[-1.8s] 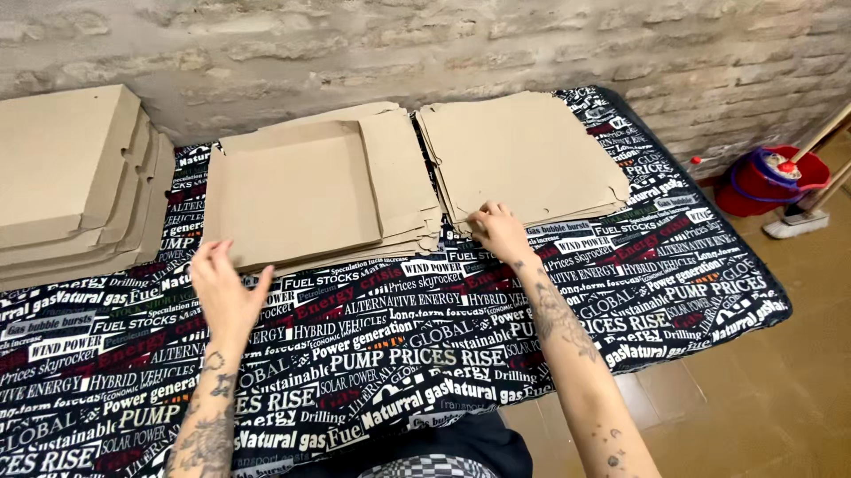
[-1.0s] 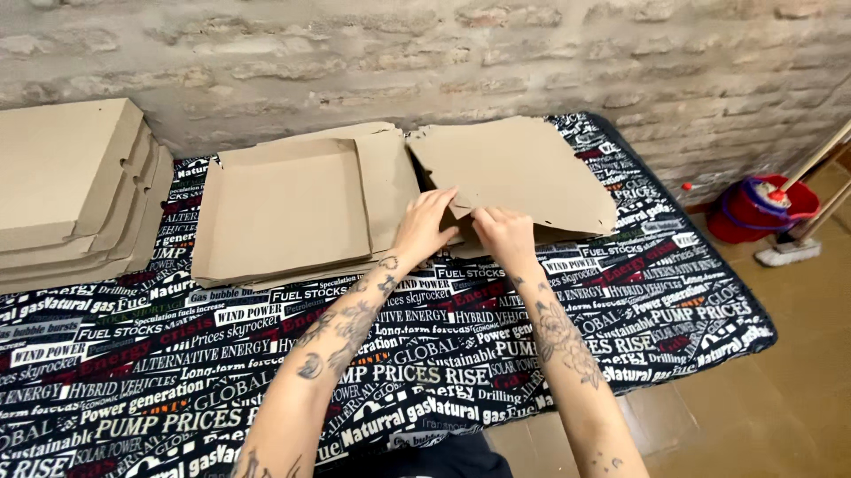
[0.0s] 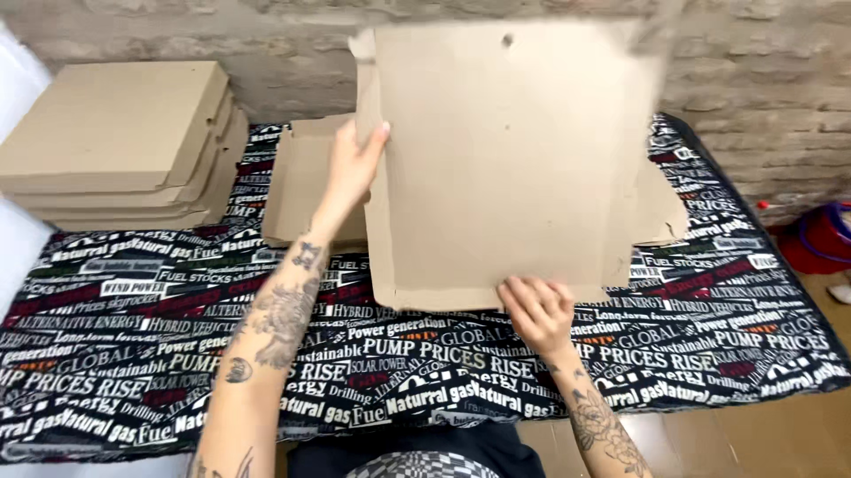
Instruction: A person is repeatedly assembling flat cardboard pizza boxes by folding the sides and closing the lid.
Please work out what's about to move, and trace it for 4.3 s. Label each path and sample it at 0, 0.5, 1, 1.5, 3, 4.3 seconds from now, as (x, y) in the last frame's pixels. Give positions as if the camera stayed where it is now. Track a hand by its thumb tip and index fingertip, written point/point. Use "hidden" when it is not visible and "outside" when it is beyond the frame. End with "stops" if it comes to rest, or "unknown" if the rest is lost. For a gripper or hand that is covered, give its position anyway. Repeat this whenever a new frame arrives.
cardboard pizza box lid: (505, 166) (467, 213) (472, 219) (463, 242) (432, 259) (441, 237)
left hand: (392, 121)/(387, 119) (356, 301)/(384, 283) (391, 276)/(394, 272) (341, 252)/(352, 239) (329, 290)/(330, 288) (370, 325)/(367, 325)
right hand: (510, 291)/(498, 287) (487, 290)/(485, 289) (482, 294)/(479, 294) (508, 363)/(512, 316) (551, 330)/(531, 305) (467, 326)/(466, 327)

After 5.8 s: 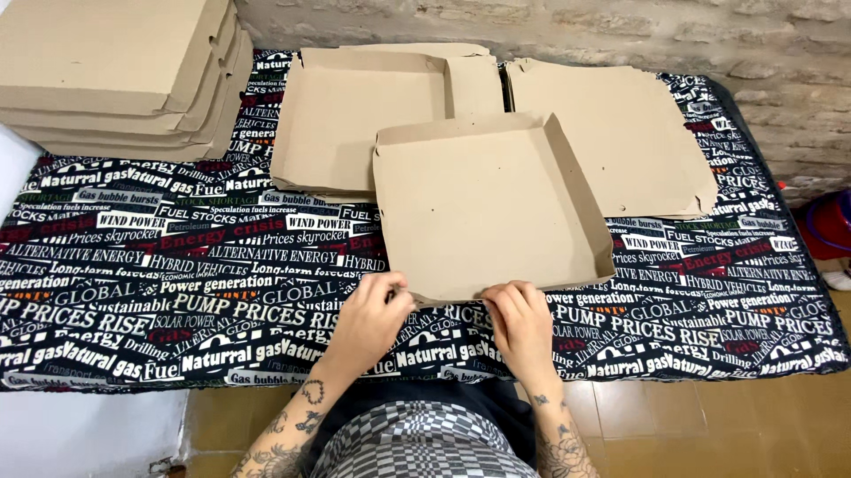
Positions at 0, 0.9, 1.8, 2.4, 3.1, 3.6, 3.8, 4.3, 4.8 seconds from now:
cardboard pizza box base: (348, 119) (348, 119) (348, 119) (366, 123) (402, 178) (416, 189) (424, 195) (394, 252) (392, 264)
cardboard pizza box lid: (489, 210) (436, 228) (473, 221) (623, 175) (622, 57) (506, 60) (472, 66) (400, 175) (404, 191)
left hand: (413, 304)/(405, 304) (361, 280)/(326, 252) (389, 263)/(370, 209) (319, 191)/(303, 186) (327, 249)/(302, 252) (336, 256)/(308, 259) (340, 260)/(310, 261) (332, 240)/(297, 201) (333, 241)/(284, 192)
right hand: (486, 300)/(482, 300) (584, 238)/(600, 223) (575, 295)/(579, 262) (674, 298)/(701, 270) (676, 174)/(715, 145) (597, 154)/(607, 112) (570, 171)/(576, 131) (477, 263)/(459, 254) (454, 288)/(441, 272)

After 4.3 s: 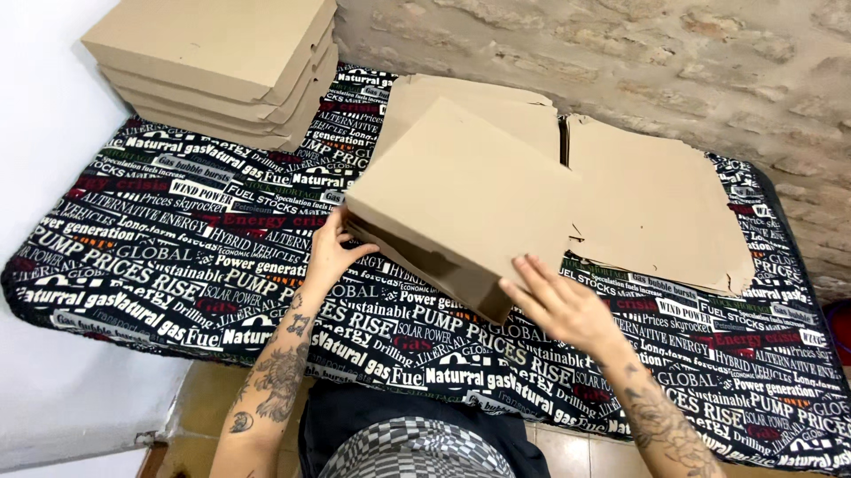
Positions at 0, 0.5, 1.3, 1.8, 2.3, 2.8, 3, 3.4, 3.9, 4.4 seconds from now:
cardboard pizza box lid: (463, 199) (463, 215) (472, 223) (479, 224) (480, 228) (476, 230) (476, 227) (483, 220) (510, 244) (507, 258)
left hand: (379, 247)/(354, 204) (378, 248)/(343, 194) (378, 249)/(361, 201) (445, 305)/(434, 251) (448, 311)/(463, 270) (453, 315)/(470, 275) (452, 317)/(472, 278) (394, 219)/(388, 184) (443, 303)/(421, 251) (438, 320)/(409, 277)
right hand: (520, 295)/(505, 283) (493, 315)/(484, 297) (476, 344)/(470, 331) (480, 340)/(477, 328) (496, 350)/(511, 330) (510, 335)/(525, 306) (506, 321)/(542, 299) (474, 349)/(518, 302) (582, 317)/(596, 305) (597, 334)/(601, 328)

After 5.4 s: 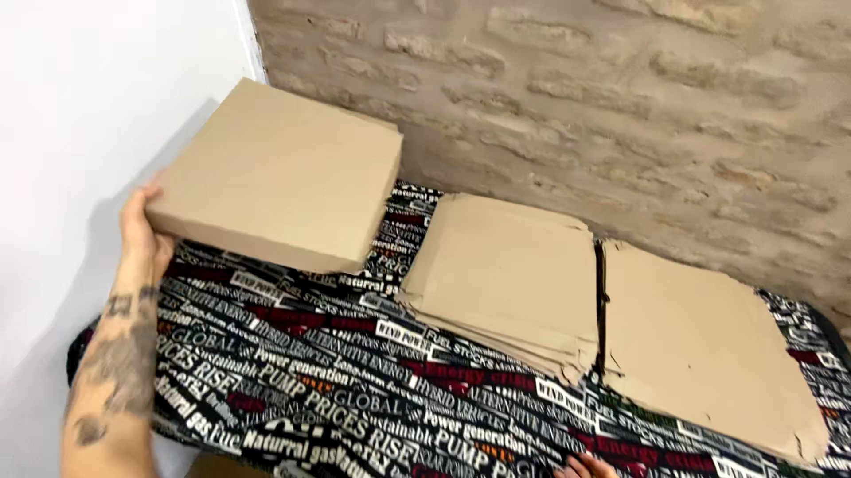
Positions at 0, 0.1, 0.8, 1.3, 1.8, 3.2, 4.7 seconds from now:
cardboard pizza box lid: (279, 173) (269, 172) (285, 126) (327, 151) stops
cardboard pizza box base: (503, 276) (503, 276) (503, 276) (503, 276) (503, 276) (514, 152) (551, 348)
left hand: (156, 190)/(163, 169) (159, 170)/(121, 182) (290, 169)/(242, 162) (386, 201)/(344, 181) (554, 357)/(536, 303) (415, 177)/(429, 164) (456, 347)/(451, 325)

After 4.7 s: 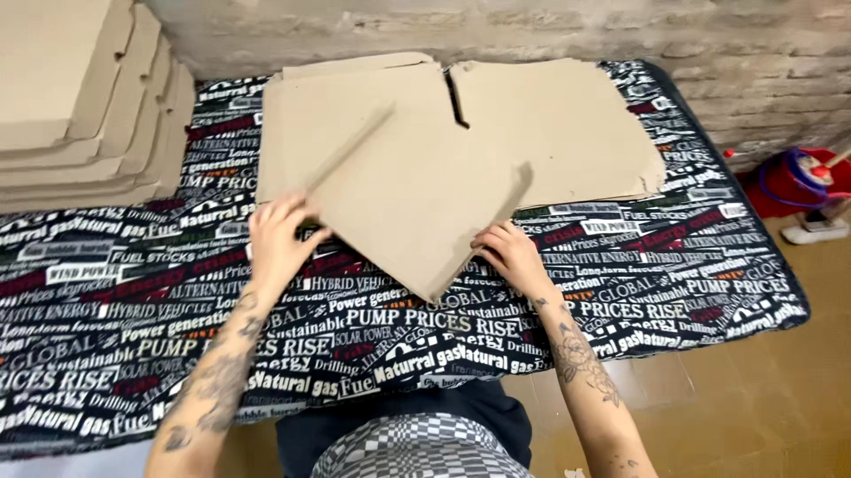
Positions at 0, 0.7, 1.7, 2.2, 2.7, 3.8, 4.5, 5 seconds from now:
cardboard pizza box base: (419, 193) (410, 207) (378, 211) (416, 198) (426, 200) (359, 201) (318, 169) (288, 150)
left hand: (332, 232)/(319, 214) (341, 300)/(342, 298) (401, 333)/(411, 303) (360, 309)/(360, 311) (334, 267)/(327, 267) (332, 303)/(317, 285) (407, 262)/(418, 239) (356, 231)/(365, 226)
right hand: (479, 250)/(473, 248) (420, 284)/(424, 282) (452, 256)/(451, 251) (444, 265)/(449, 265) (439, 287)/(437, 280) (449, 220)/(470, 197) (428, 268)/(417, 251) (495, 213)/(494, 196)

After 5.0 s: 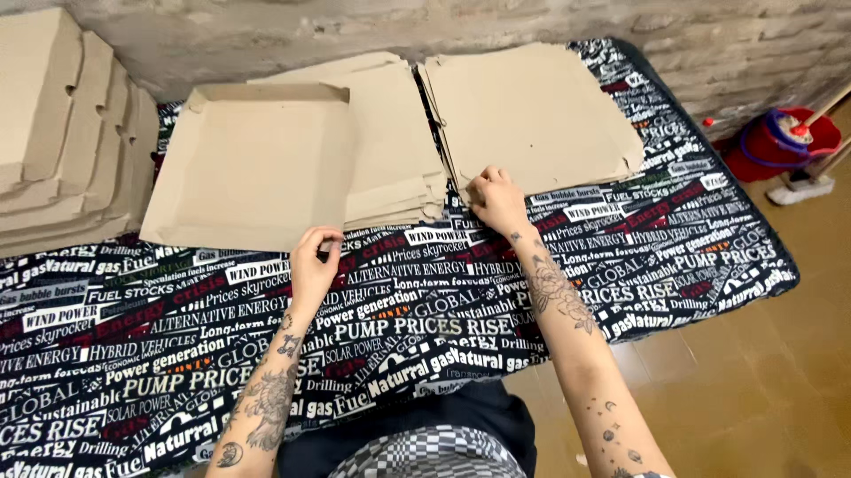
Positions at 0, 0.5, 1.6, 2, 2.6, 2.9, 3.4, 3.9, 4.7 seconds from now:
cardboard pizza box lid: (529, 119) (534, 120) (451, 108) (459, 199) (468, 195) (471, 196) (469, 184) (457, 210) (450, 194)
left hand: (335, 243)/(343, 236) (339, 243)/(343, 229) (343, 112)/(344, 98) (369, 253)/(384, 230) (383, 259)/(388, 256) (374, 249)/(375, 250) (368, 207)/(366, 207) (412, 312)/(398, 277) (347, 211)/(351, 208)
right hand: (476, 208)/(473, 191) (489, 185)/(491, 183) (462, 253)/(448, 246) (463, 264)/(464, 266) (462, 265)/(462, 266) (461, 267)/(461, 269) (492, 283)/(498, 286) (447, 328)/(447, 281) (551, 282)/(524, 255)

